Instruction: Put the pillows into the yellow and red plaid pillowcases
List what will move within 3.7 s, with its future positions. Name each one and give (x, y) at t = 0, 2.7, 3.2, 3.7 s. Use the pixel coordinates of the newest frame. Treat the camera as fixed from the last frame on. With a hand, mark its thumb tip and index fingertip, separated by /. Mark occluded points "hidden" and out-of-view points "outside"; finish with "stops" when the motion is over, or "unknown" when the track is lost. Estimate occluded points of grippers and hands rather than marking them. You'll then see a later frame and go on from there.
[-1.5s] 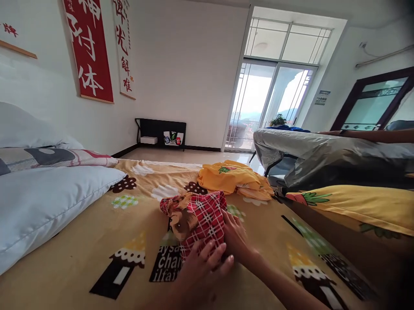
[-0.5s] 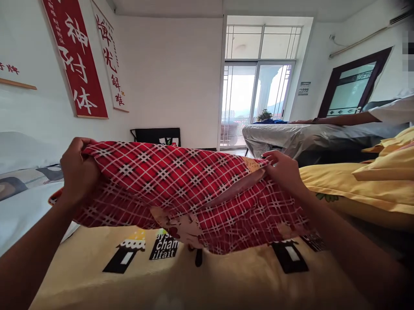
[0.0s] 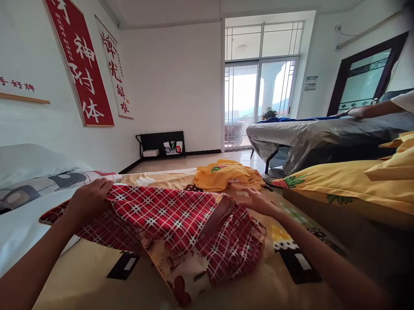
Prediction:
red plaid pillowcase: (175, 228) hidden hidden (183, 233)

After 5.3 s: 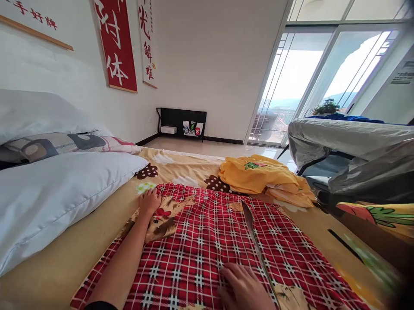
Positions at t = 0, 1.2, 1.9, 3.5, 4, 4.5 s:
red plaid pillowcase: (206, 241) (210, 229) (207, 241) stops
left hand: (159, 197)/(157, 191) (158, 185)/(158, 180) (174, 193)/(172, 188) (141, 288)/(151, 262) unknown
right hand: (215, 276)/(214, 269) (179, 210)/(181, 202) (211, 201)/(216, 195) unknown

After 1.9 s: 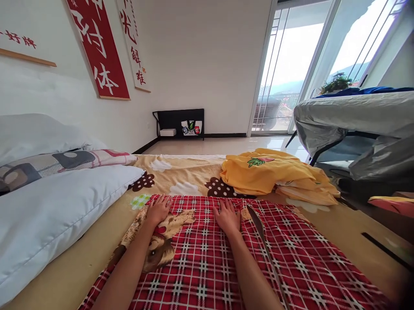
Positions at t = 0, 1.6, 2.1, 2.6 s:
left hand: (171, 202)/(170, 196) outside/(147, 292) unknown

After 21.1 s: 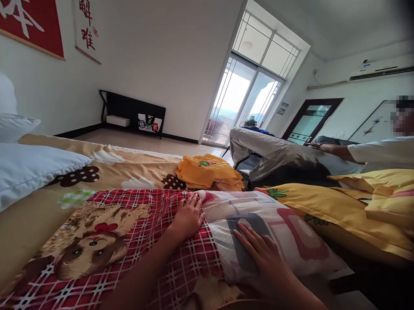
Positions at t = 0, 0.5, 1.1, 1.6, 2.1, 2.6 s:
gray and pink patterned pillow: (265, 232) (264, 232) (271, 241) (264, 245) (261, 241) (305, 258)
left hand: (204, 214)/(202, 200) (205, 235)/(200, 237) (226, 227)/(225, 235) (212, 218)/(206, 199) (204, 211)/(201, 199) (206, 202)/(199, 196)
right hand: (247, 267)/(235, 233) (250, 262)/(229, 228) (223, 254)/(210, 247) (237, 202)/(233, 190) (229, 200)/(230, 206) (265, 230)/(255, 221)

